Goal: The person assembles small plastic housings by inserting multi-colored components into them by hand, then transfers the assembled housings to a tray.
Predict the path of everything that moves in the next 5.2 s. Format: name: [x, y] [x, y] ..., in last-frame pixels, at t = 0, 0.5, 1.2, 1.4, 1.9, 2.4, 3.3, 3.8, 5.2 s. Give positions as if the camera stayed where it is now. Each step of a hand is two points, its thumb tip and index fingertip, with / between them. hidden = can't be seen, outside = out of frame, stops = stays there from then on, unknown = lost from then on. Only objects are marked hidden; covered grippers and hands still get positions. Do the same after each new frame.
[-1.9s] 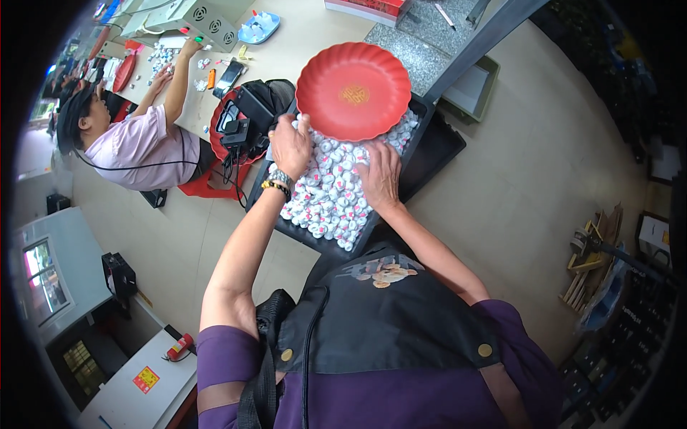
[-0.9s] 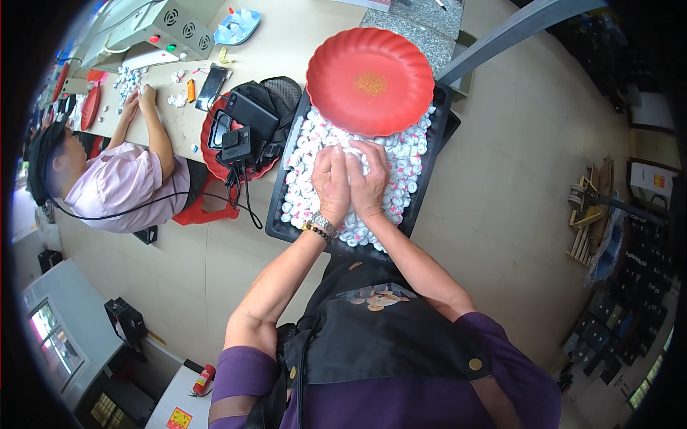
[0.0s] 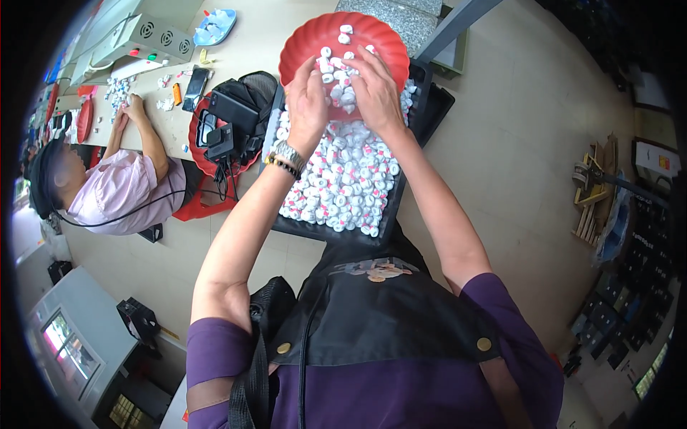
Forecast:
handful of white plastic housings: hidden hidden hidden [339, 152] [350, 139] [343, 61] hidden hidden hidden
left hand: [317, 75]/[316, 63] [350, 216]/[326, 165] [346, 166]/[328, 141] [341, 155]/[332, 141] [347, 129]/[347, 121] [324, 66]/[325, 51] [332, 144]/[326, 128] [307, 140]/[316, 142] [358, 169]/[355, 163]
right hand: [356, 79]/[351, 65] [356, 160]/[370, 135] [353, 142]/[357, 130] [350, 144]/[348, 135] [363, 124]/[355, 121] [362, 61]/[355, 52] [336, 141]/[346, 127] [321, 141]/[328, 134] [386, 89]/[379, 90]

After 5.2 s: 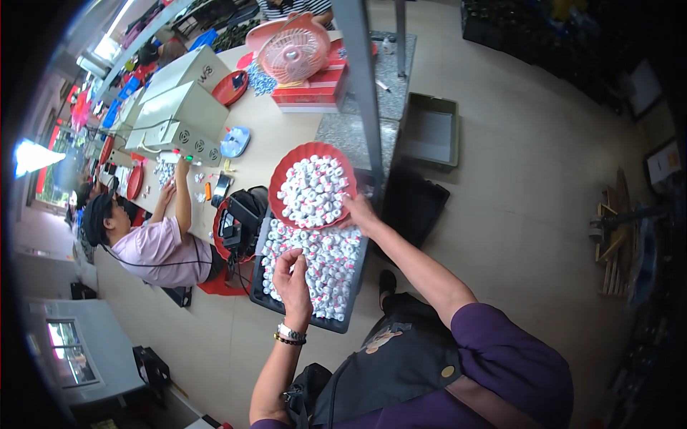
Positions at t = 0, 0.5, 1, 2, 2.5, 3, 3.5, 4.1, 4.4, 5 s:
red scalloped bowl: [312, 186] [396, 254] [526, 190] [479, 40] [447, 52] [440, 60] [444, 63] [437, 64] [426, 70] [419, 74]
small translucent plastic bottle: hidden hidden hidden [389, 41] [389, 41] [389, 41] [389, 41] [387, 43] [343, 30] [353, 45]
left hand: [301, 256]/[301, 252] [426, 320]/[422, 322] [520, 198]/[519, 210] [476, 39]/[480, 46] [469, 50]/[463, 56] [463, 54]/[457, 62] [465, 50]/[459, 58] [456, 46]/[453, 56] [446, 53]/[442, 62] [438, 58]/[437, 68]
right hand: [343, 195]/[343, 195] [442, 260]/[433, 254] [557, 203]/[549, 195] [509, 32]/[500, 43] [448, 6]/[441, 6] [411, 9]/[408, 12] [363, 36]/[353, 35] [393, 50]/[385, 52] [347, 39]/[339, 39] [359, 55]/[350, 57]

